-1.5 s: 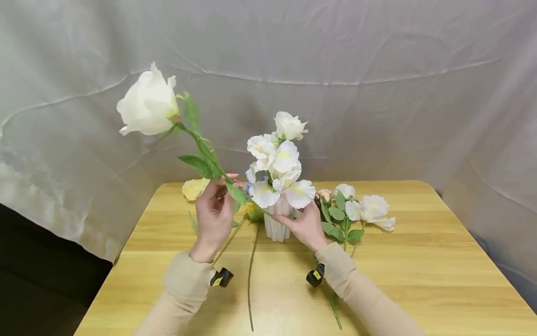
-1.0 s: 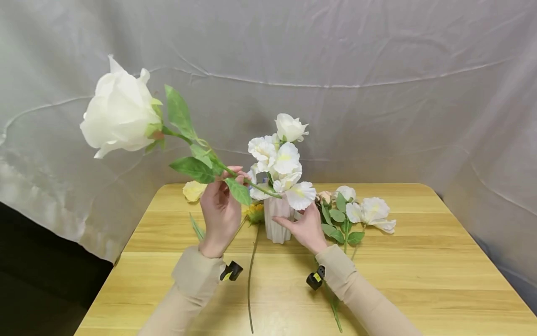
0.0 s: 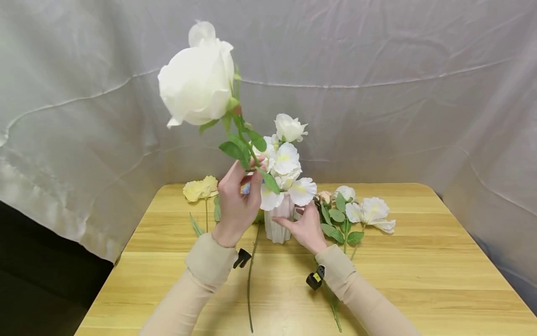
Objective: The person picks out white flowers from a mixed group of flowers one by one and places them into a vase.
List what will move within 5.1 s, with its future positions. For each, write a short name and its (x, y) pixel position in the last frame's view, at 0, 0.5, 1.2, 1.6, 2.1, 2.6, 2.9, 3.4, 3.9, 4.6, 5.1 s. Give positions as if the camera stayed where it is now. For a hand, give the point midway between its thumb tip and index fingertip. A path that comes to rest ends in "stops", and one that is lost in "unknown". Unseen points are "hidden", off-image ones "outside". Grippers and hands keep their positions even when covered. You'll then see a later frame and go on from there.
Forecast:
white rose with leafy stem: (227, 110) (256, 99) (199, 94) (203, 86) (144, 88) (179, 91) (197, 98) (215, 118) (240, 136) (249, 139) (254, 143)
left hand: (264, 164) (269, 158) (245, 149) (244, 149) (222, 145) (236, 146) (245, 151) (255, 164) (263, 179) (256, 160) (260, 163)

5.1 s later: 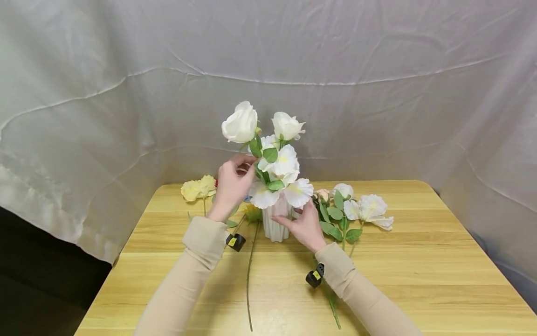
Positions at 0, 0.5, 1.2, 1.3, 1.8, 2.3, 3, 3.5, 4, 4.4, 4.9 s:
white rose with leafy stem: (253, 143) (241, 147) (243, 149) (251, 152) stops
left hand: (258, 163) (261, 167) (255, 170) (248, 171) (236, 198) (251, 223) (301, 246) (303, 253) (302, 253) (301, 253) (299, 245)
right hand: (283, 204) (282, 204) (284, 204) (283, 205) (281, 207) (295, 208) (346, 227) (328, 262) (314, 274) (313, 280) (317, 276)

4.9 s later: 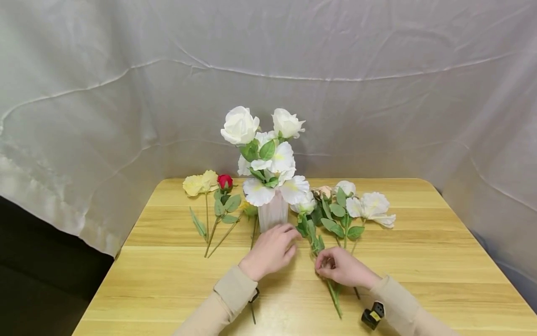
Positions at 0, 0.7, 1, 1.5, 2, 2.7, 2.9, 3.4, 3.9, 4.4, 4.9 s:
white rose with leafy stem: (311, 228) (320, 204) (320, 194) (322, 180) (326, 171) (365, 127) (382, 119) (348, 118) (324, 126) (314, 127) (310, 138)
white iris with yellow-streaked petals: (276, 185) (276, 185) (276, 185) (277, 185) (272, 186) (265, 170) (265, 168) (263, 170) (267, 168) (268, 162) (267, 162)
left hand: (300, 241) (300, 215) (298, 201) (292, 192) (281, 192) (267, 178) (263, 178) (259, 178) (274, 192) (278, 181) (271, 178)
right hand: (318, 272) (328, 245) (326, 235) (321, 221) (318, 213) (322, 172) (324, 161) (303, 161) (294, 168) stops

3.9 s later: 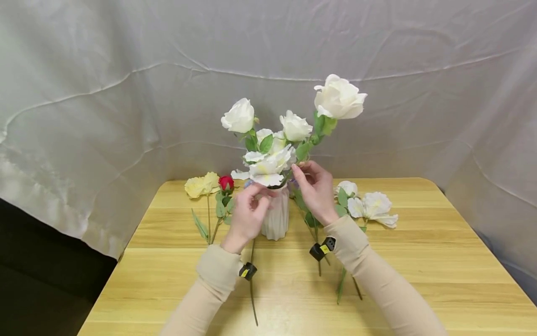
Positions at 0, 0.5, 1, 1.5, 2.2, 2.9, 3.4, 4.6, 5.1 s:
white rose with leafy stem: (323, 127) (314, 128) (310, 139) (309, 144) (303, 148) (301, 154) stops
white iris with yellow-streaked petals: (266, 169) (267, 163) (267, 164) (264, 169) (262, 172) (265, 183) stops
left hand: (274, 193) (278, 182) (271, 179) (268, 181) (266, 185) (266, 206) (262, 213) (255, 208) (285, 233)
right hand: (294, 168) (293, 166) (294, 169) (297, 161) (293, 167) (306, 181) (300, 201) (296, 213) (332, 216)

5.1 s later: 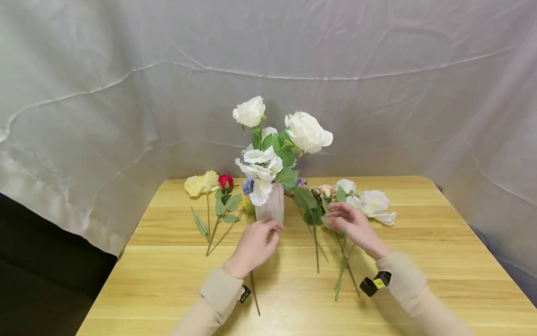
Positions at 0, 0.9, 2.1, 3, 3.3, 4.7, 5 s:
large white iris with thin stem: (373, 208) (373, 208) (371, 208) (382, 188) (386, 171) (389, 128) (372, 135)
left hand: (283, 230) (316, 246) (319, 247) (298, 225) (286, 214) (265, 199) (264, 199)
right hand: (330, 213) (355, 237) (362, 233) (363, 219) (358, 207) (322, 159) (313, 163)

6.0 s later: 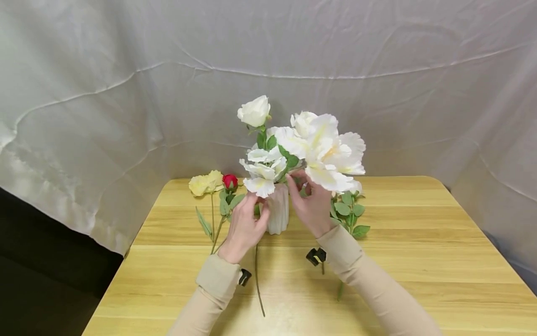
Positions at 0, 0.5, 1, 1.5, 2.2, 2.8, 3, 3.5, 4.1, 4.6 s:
large white iris with thin stem: (325, 156) (309, 156) (294, 160) (294, 160) (288, 165) stops
left hand: (269, 199) (269, 199) (270, 201) (261, 213) (247, 218) (249, 225) (250, 227) (264, 235) (277, 242) (278, 242)
right hand: (289, 178) (283, 178) (280, 184) (282, 170) (286, 191) (320, 207) (333, 212) (356, 224) (351, 240) (349, 241)

